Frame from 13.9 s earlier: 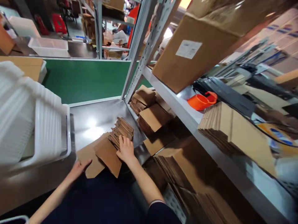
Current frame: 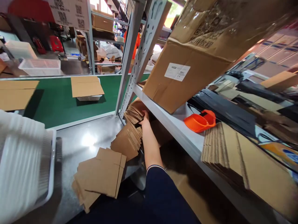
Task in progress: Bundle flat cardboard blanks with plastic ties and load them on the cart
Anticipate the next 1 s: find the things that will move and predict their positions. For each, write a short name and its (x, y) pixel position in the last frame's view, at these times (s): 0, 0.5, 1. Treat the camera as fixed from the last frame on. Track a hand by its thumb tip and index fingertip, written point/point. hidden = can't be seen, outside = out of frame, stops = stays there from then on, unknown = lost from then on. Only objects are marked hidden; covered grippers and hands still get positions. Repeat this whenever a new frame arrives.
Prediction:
stack of tan cardboard blanks: hidden (136, 114) (114, 126)

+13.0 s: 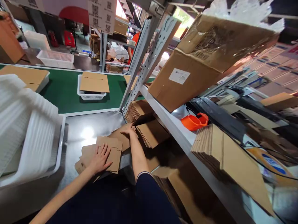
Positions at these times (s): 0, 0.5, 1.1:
loose pile of wide cardboard blanks: (100, 157) (95, 156) (80, 142)
left hand: (111, 162)/(111, 149) (113, 173)/(118, 172) (100, 154)/(103, 154)
right hand: (121, 133)/(133, 124) (114, 137)/(123, 123) (126, 147)/(141, 138)

